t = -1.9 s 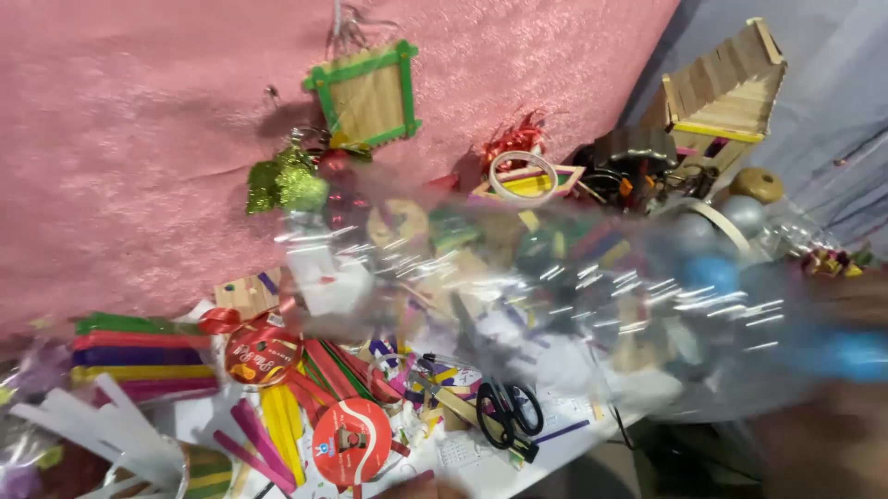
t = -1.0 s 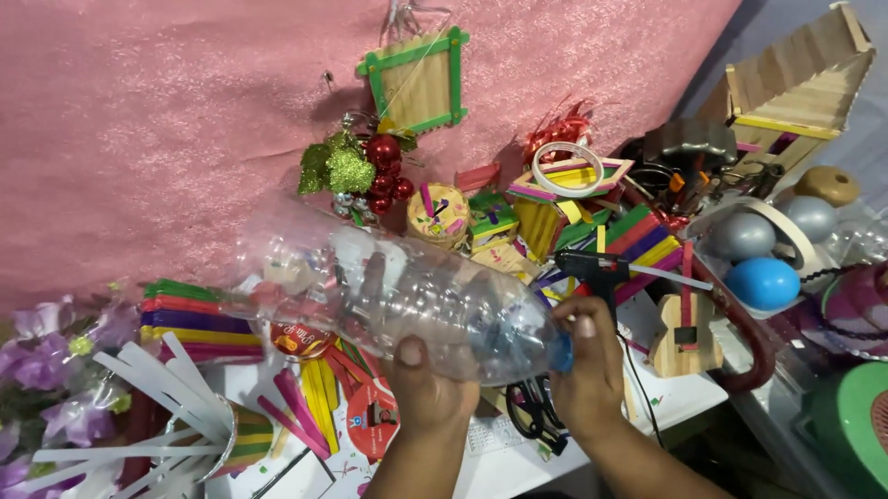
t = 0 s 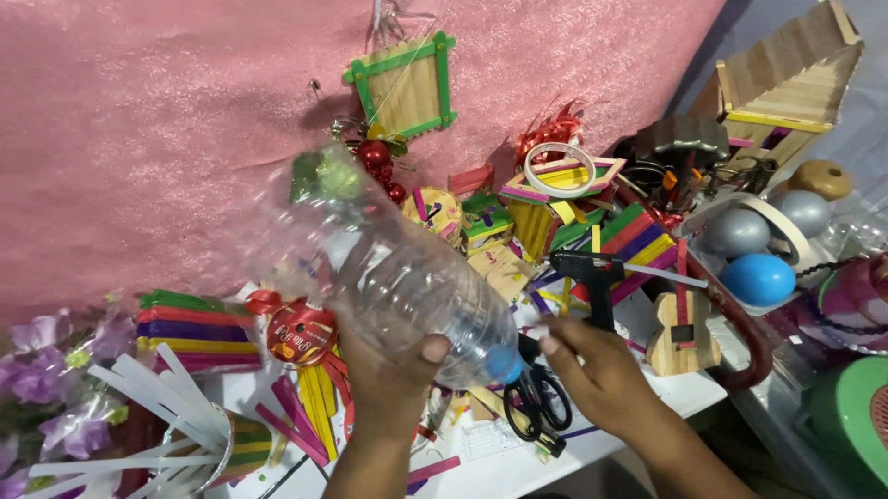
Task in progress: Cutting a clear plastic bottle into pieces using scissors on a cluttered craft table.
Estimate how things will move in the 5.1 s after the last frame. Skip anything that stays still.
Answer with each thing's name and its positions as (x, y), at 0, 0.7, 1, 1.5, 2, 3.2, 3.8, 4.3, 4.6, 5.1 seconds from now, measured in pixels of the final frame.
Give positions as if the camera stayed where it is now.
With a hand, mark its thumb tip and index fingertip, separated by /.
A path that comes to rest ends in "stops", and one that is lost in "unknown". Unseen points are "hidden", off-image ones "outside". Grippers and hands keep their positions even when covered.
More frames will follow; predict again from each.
clear plastic bottle with blue cap: (388, 277) (439, 339) (439, 346) (414, 361) (382, 356) (432, 349) (445, 337) (466, 331) (457, 347) (497, 348)
black-handled scissors: (527, 377) (532, 373) (569, 363) (564, 366) (508, 318) (486, 331) stops
yellow utility knife: (508, 414) (508, 414) (508, 414) (508, 414) (508, 414) (506, 373) (555, 314) (572, 287) (545, 334) (584, 319)
left hand: (437, 344)/(367, 247) (388, 348)/(411, 287) (400, 360)/(410, 283) (378, 360)/(398, 296) (332, 359)/(401, 297) (396, 358)/(430, 292) (423, 382)/(424, 288) (469, 421)/(435, 295) (463, 382)/(433, 307) (508, 410)/(463, 315)
right hand: (545, 351)/(535, 329) (547, 396)/(532, 343) (577, 427)/(556, 369) (572, 411)/(567, 373) (545, 348)/(557, 328) (539, 399)/(542, 401) (589, 355)/(571, 337) (605, 323)/(597, 322) (580, 364)/(565, 357) (570, 353)/(571, 349)

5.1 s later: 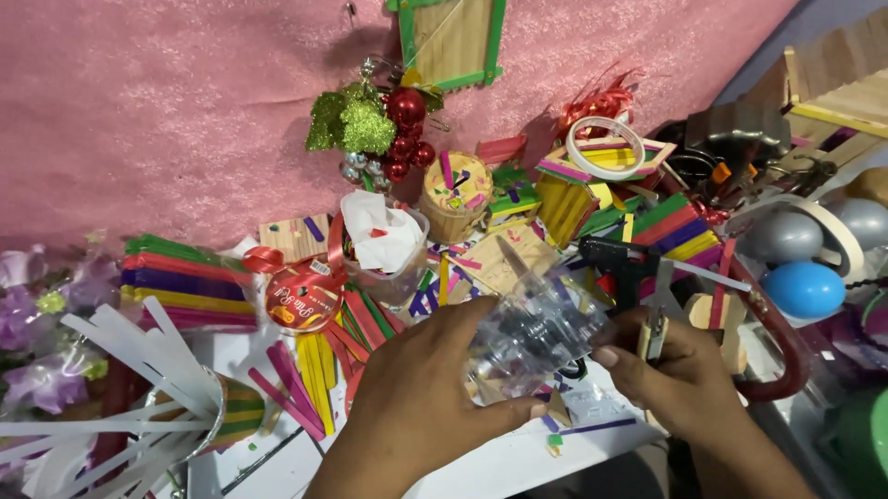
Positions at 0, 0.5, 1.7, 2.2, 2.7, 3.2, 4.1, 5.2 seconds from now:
clear plastic bottle with blue cap: (530, 340) (532, 343) (509, 318) (512, 321) (515, 320) stops
yellow utility knife: (655, 322) (685, 326) (558, 358) (549, 347) (552, 349) (549, 340) (545, 330) (537, 321)
left hand: (539, 410)/(493, 300) (523, 436)/(488, 297) (527, 358)/(479, 285) (525, 363)/(484, 289) (528, 359)/(487, 287) (529, 362)/(485, 297) stops
right hand: (604, 351)/(603, 346) (630, 355)/(635, 361) (568, 397)/(554, 331) (570, 406)/(558, 337) (576, 405)/(559, 335) (574, 397)/(556, 326) (572, 396)/(552, 320) (567, 389)/(545, 313)

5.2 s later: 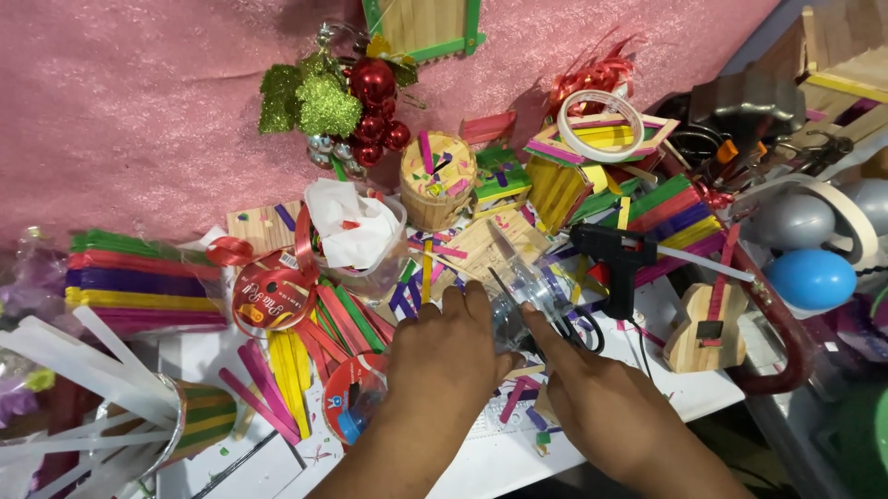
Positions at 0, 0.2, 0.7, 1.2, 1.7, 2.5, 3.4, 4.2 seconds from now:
clear plastic bottle with blue cap: (505, 312) (507, 313) (516, 318) (523, 320) (520, 318) stops
yellow utility knife: (524, 316) (536, 328) (564, 338) (562, 333) (570, 336) (540, 323) (526, 307) (527, 307)
right hand: (555, 388)/(533, 307) (568, 398)/(540, 318) (612, 422)/(568, 339) (650, 417)/(570, 329) (650, 418)/(579, 338) (588, 408)/(549, 320) (583, 394)/(539, 306) (578, 386)/(538, 307)

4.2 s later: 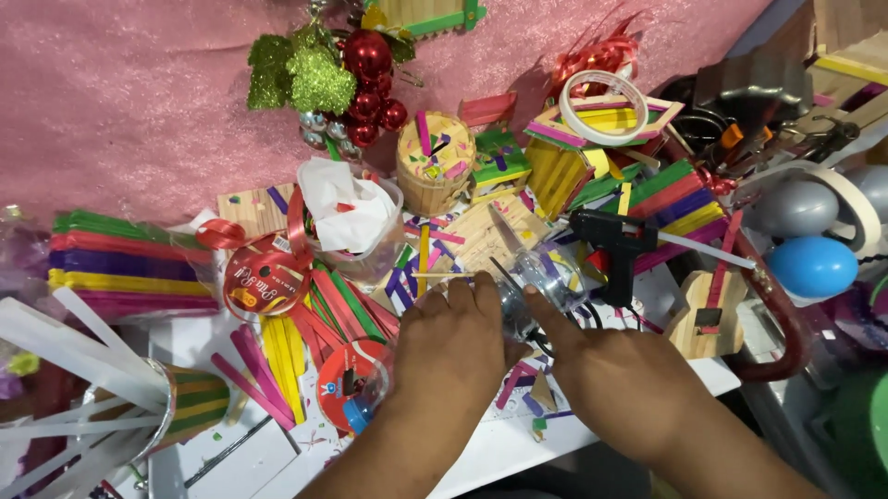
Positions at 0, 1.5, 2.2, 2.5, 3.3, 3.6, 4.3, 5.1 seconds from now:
clear plastic bottle with blue cap: (513, 304) (528, 295) stops
yellow utility knife: (524, 294) (545, 304) (550, 308) (549, 309) (538, 295) (542, 300) (537, 289) (536, 292)
left hand: (523, 347)/(474, 282) (525, 313)/(500, 305) (518, 306)/(507, 311) (521, 307)/(507, 310) (507, 318)/(508, 306) (504, 317)/(507, 303) (511, 308)/(506, 296) (497, 314)/(504, 304)
right hand: (575, 373)/(536, 294) (585, 384)/(559, 303) (597, 391)/(564, 308) (598, 390)/(565, 308) (595, 387)/(555, 298) (603, 390)/(560, 300) (601, 376)/(552, 288) (612, 386)/(554, 294)

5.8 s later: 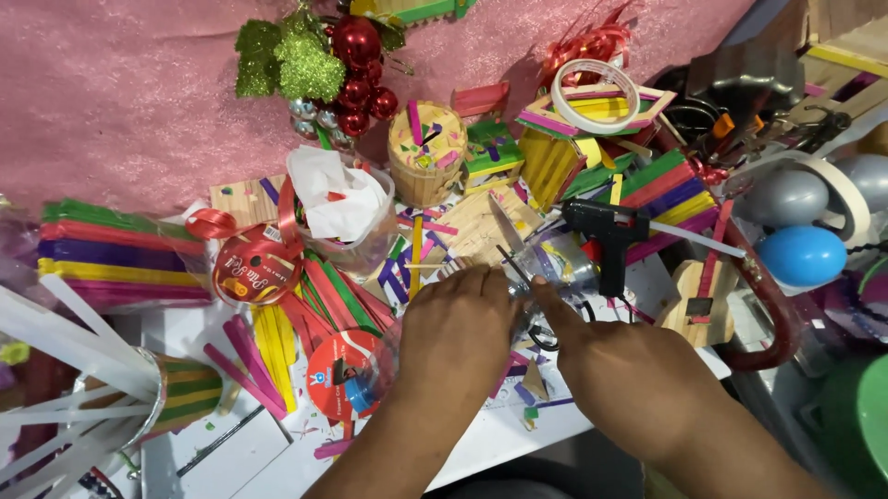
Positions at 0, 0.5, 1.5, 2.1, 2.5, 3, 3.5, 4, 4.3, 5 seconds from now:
clear plastic bottle with blue cap: (524, 284) (514, 299) (501, 298) (504, 298) (505, 296) (507, 297) (506, 296) (502, 293) (503, 292) (511, 300)
yellow utility knife: (529, 281) (550, 307) (562, 320) (555, 321) (550, 312) (551, 314) (542, 306) (544, 310) stops
left hand: (513, 304)/(497, 284) (523, 360)/(486, 266) (516, 328)/(470, 256) (515, 334)/(477, 260) (520, 312)/(473, 259) (522, 320)/(487, 265) (520, 316)/(484, 262) (513, 308)/(477, 259) (515, 308)/(491, 249) (516, 350)/(492, 253)
right hand: (597, 366)/(544, 282) (621, 402)/(565, 304) (608, 419)/(570, 332) (621, 426)/(565, 330) (633, 428)/(564, 321) (608, 408)/(566, 328) (599, 393)/(550, 312) (599, 403)/(555, 321) (601, 400)/(554, 320) (617, 397)/(561, 319)

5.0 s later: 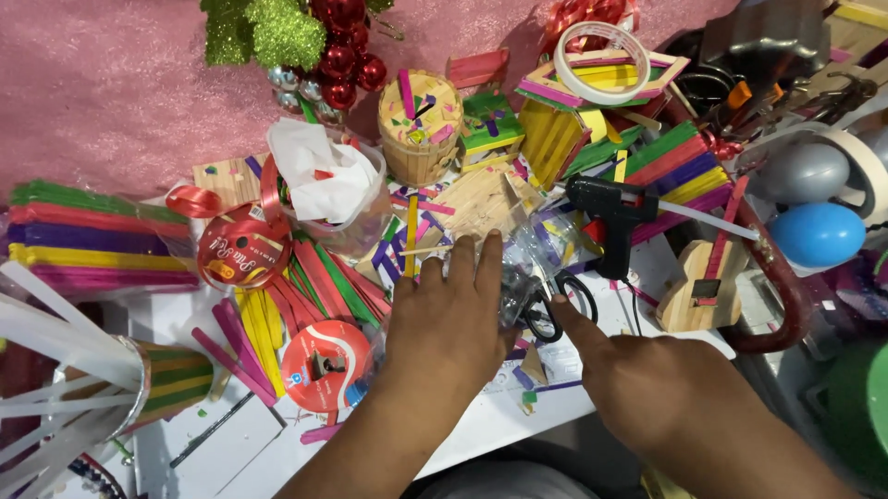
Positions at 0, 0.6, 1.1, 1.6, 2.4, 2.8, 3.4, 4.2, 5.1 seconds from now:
clear plastic bottle with blue cap: (511, 284) (501, 281) (497, 280) (508, 275) (509, 269) (505, 266) (510, 269) (516, 273) (518, 265)
left hand: (516, 335)/(491, 235) (510, 329)/(484, 229) (508, 323)/(482, 227) (505, 315)/(502, 234) (511, 311)/(493, 224) (510, 301)/(487, 220) (514, 306)/(504, 233) (522, 311)/(509, 225) (518, 299)/(514, 231)
right hand: (619, 383)/(563, 303) (606, 371)/(552, 292) (603, 379)/(554, 299) (610, 364)/(550, 283) (607, 370)/(558, 285) (612, 381)/(565, 294) (608, 368)/(555, 291) (604, 370)/(553, 290) (612, 363)/(558, 285)

